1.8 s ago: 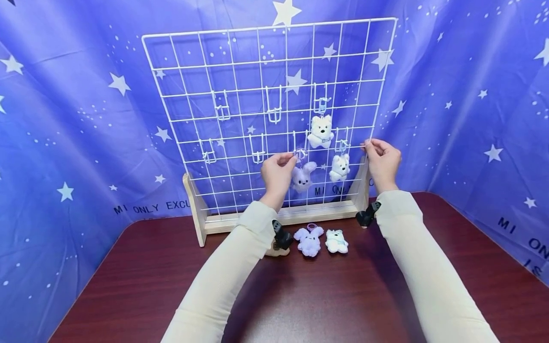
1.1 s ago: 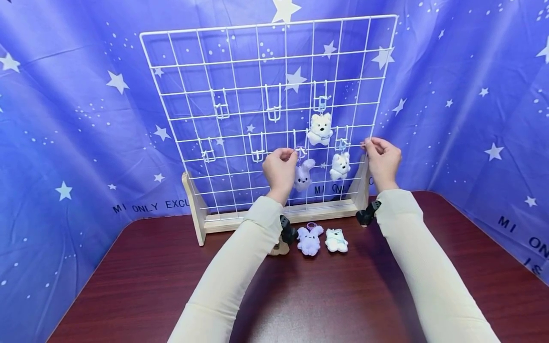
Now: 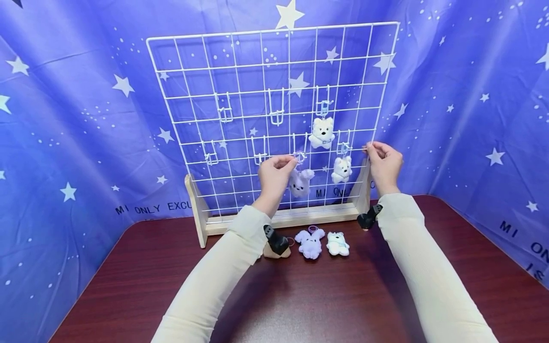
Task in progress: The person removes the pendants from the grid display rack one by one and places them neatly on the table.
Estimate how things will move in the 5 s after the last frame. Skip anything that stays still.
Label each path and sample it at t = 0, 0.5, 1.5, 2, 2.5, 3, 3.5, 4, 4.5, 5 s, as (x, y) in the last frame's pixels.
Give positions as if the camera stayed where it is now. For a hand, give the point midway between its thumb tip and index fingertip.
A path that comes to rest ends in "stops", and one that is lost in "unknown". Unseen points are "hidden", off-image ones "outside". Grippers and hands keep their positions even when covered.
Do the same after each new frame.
purple plush bunny pendant: (300, 183) (301, 185) (294, 197) (262, 223) (229, 249) (216, 267) (223, 267) (223, 261) (225, 256) (227, 254)
left hand: (300, 159) (302, 160) (292, 170) (258, 197) (224, 226) (210, 249) (220, 244) (220, 236) (223, 234) (225, 233)

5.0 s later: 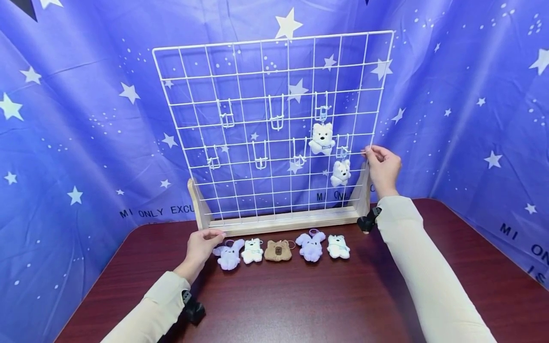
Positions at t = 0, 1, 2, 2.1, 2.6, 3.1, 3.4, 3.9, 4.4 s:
white plush bear pendant: (322, 139) (322, 139) (322, 139) (324, 138) (327, 138) (328, 136) (331, 136) (334, 151) (330, 189)
left hand: (227, 235) (274, 163) (327, 113) (327, 112) (332, 115) (333, 113) (334, 111) (336, 127) (332, 166)

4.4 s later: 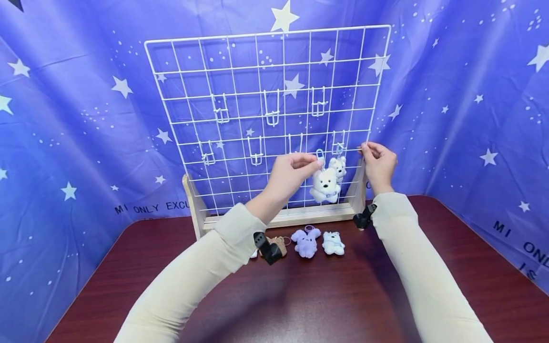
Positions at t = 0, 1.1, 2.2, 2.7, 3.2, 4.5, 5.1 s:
white plush bear pendant: (325, 186) (341, 283) (340, 281) stops
left hand: (327, 163) (341, 262) (342, 259) (342, 257) (337, 216) (346, 153) (348, 154)

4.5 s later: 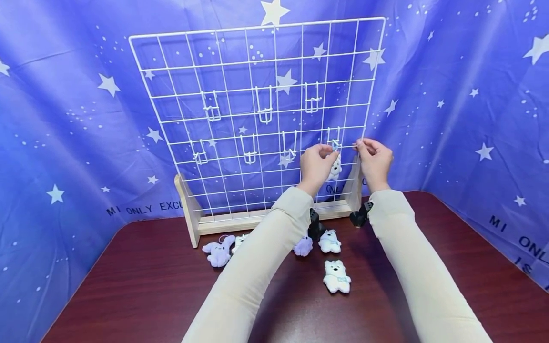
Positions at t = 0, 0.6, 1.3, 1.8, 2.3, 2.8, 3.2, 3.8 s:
white plush bear pendant: (335, 168) (340, 171) (342, 188) (314, 235) (306, 286) (303, 285) (303, 283) (303, 281)
left hand: (341, 150) (343, 152) (342, 166) (315, 214) (306, 262) stops

